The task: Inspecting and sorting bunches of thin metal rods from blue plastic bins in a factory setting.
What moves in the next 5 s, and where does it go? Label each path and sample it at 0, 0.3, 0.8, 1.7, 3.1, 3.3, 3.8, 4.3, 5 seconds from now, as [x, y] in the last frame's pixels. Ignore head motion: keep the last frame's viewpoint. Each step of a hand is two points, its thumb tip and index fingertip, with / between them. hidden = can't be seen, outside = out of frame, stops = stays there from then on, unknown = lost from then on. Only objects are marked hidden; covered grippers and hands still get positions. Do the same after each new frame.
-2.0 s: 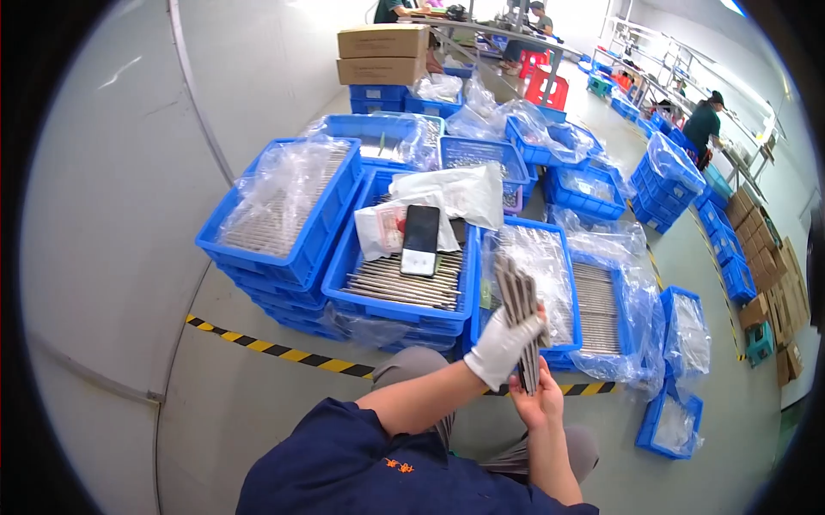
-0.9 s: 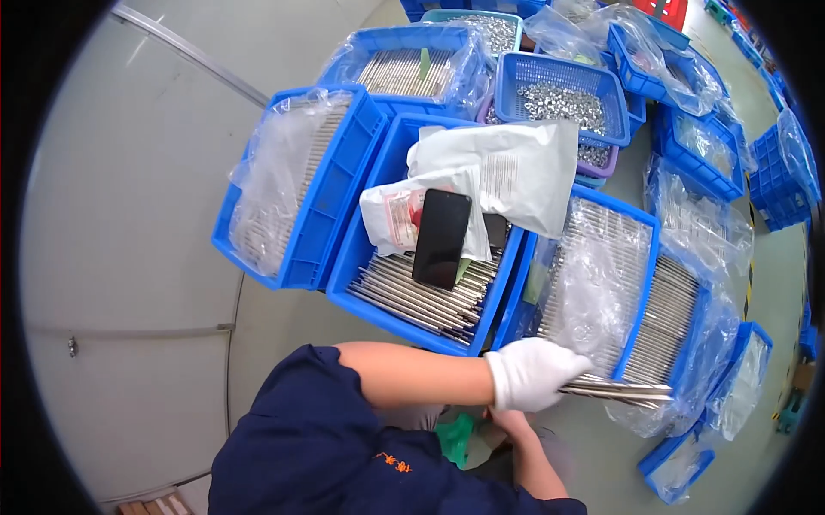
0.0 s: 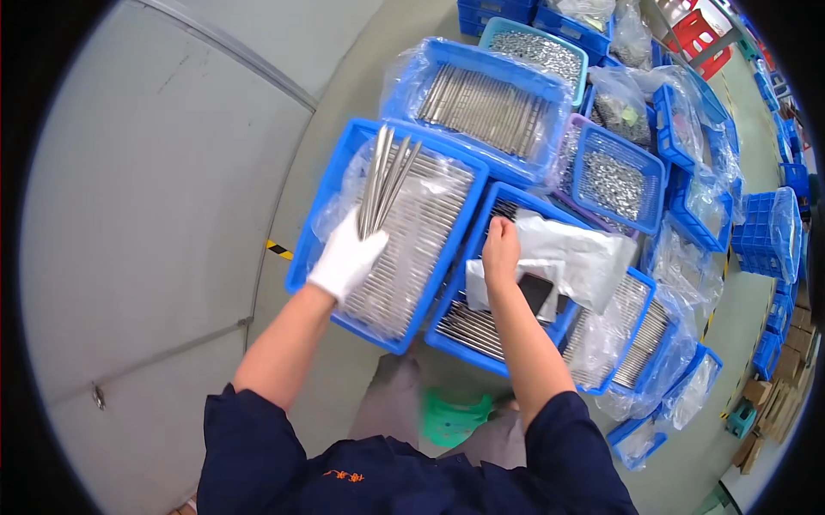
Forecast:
bunch of thin metal rods: [382, 191] [418, 85] [426, 83] [429, 88] [433, 94] [433, 94] hidden hidden hidden
small metal nut: hidden hidden hidden hidden hidden hidden hidden [565, 397] [573, 435]
left hand: [382, 235]/[379, 216] [412, 112]/[412, 106] [423, 94]/[418, 90] [426, 97]/[431, 95] [297, 239]/[299, 223] [396, 367]/[401, 357] [547, 446]/[554, 439] [562, 400]/[570, 398] [613, 420]/[620, 413]
right hand: [497, 218]/[495, 219] [468, 204]/[488, 208] [472, 219]/[483, 217] [463, 217]/[479, 214] [484, 205]/[502, 200] [513, 302]/[518, 280] [559, 417]/[557, 406] [566, 396]/[573, 387] [573, 436]/[586, 424]

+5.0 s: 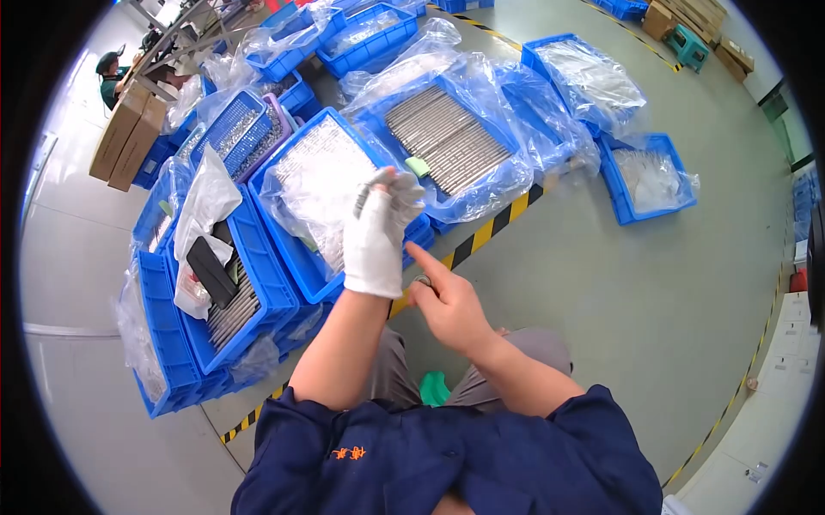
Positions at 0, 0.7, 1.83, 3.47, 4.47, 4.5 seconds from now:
bunch of thin metal rods: hidden hidden [438, 148] [444, 135] [384, 132] [373, 138]
small metal nut: [420, 285] [425, 314] [489, 233] [477, 236] hidden hidden
left hand: [378, 187]/[392, 171] [417, 188]/[414, 167] [430, 156]/[404, 142] [433, 148]/[430, 147] [405, 149]/[404, 143] [396, 154]/[395, 149]
right hand: [418, 286]/[412, 249] [427, 313]/[410, 303] [485, 235]/[473, 228] [477, 240]/[465, 233] [373, 303]/[357, 298] [365, 309]/[349, 304]

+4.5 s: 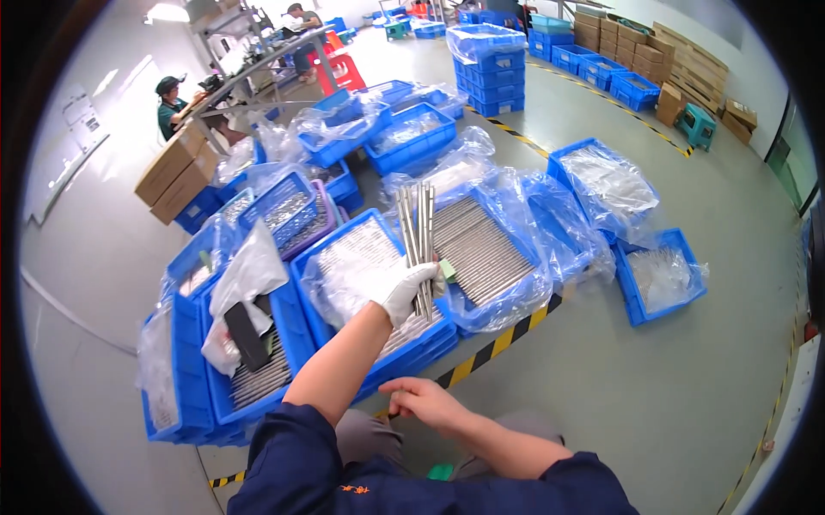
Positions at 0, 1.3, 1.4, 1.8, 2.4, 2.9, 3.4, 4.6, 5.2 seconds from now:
bunch of thin metal rods: [418, 247] [336, 352] [345, 336] [389, 336] [379, 345] [373, 347] [374, 341] [365, 343] [341, 329]
small metal nut: hidden hidden hidden [469, 309] [437, 302] [439, 317] hidden hidden hidden
left hand: [437, 266]/[436, 260] [349, 380]/[352, 380] [357, 365]/[363, 368] [395, 379]/[401, 376] [382, 389]/[392, 379] [377, 395]/[387, 390] [384, 378]/[396, 366] [374, 374]/[394, 366] [353, 354]/[366, 348]
right hand: [395, 397]/[379, 391] [411, 371]/[409, 365] [431, 330]/[428, 322] [473, 307]/[465, 295] [438, 313]/[438, 291] [442, 322]/[433, 307] [401, 368]/[399, 356] [403, 381]/[398, 389] [382, 436]/[387, 443]

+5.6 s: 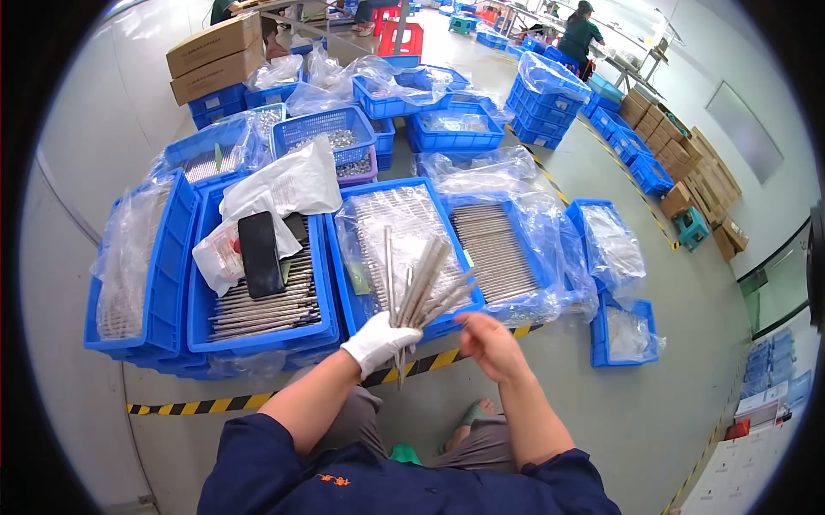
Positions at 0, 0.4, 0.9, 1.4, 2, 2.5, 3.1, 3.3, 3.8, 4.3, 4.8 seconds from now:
bunch of thin metal rods: [412, 299] [432, 312] [429, 317] [428, 318] [417, 315] [412, 304] [395, 293] [400, 295] [433, 332] stops
small metal nut: hidden [516, 300] [505, 301] [501, 299] hidden hidden [413, 418] [440, 382] [503, 310] [494, 323] hidden
left hand: [421, 334]/[420, 333] [436, 349]/[433, 340] [439, 353]/[438, 347] [439, 355]/[437, 349] [435, 341]/[438, 340] [427, 334]/[432, 328] [412, 323]/[417, 309] [413, 323]/[418, 308] [438, 361]/[443, 356] [432, 363]/[437, 359] [434, 358]/[443, 353]
right hand: [471, 323]/[460, 324] [528, 299]/[513, 288] [505, 305]/[507, 291] [508, 303]/[506, 290] [462, 328]/[459, 318] [488, 315]/[478, 315] [417, 420]/[406, 421] [442, 386]/[433, 382] [503, 313]/[499, 305] [493, 326]/[493, 315] [461, 337]/[461, 325]

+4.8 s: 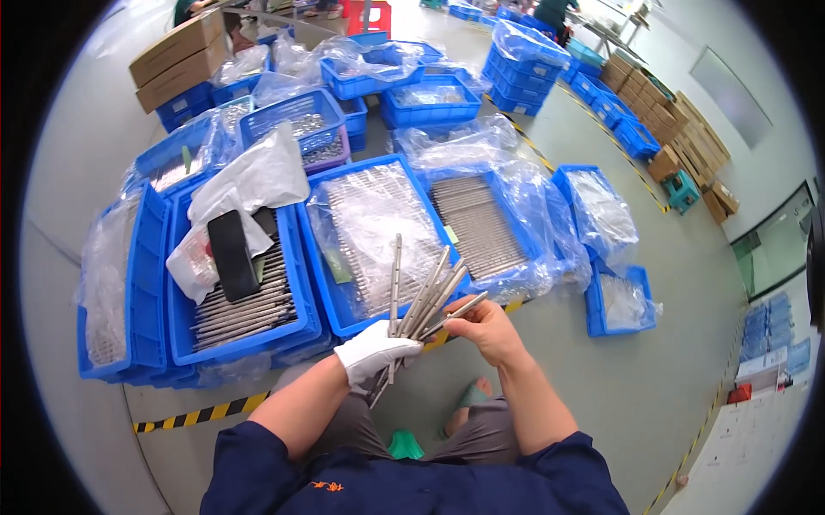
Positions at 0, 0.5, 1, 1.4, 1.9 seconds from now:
bunch of thin metal rods: [412, 317] [405, 309] [404, 312] [399, 298] [370, 278]
left hand: [420, 348]/[430, 341] [418, 332]/[423, 327] [420, 331]/[427, 328] [417, 328]/[427, 314] [393, 305]/[395, 287]
right hand: [447, 324]/[446, 310] [467, 295]/[463, 287] [443, 315]/[440, 302] [434, 331]/[421, 340] [395, 401]/[386, 407]

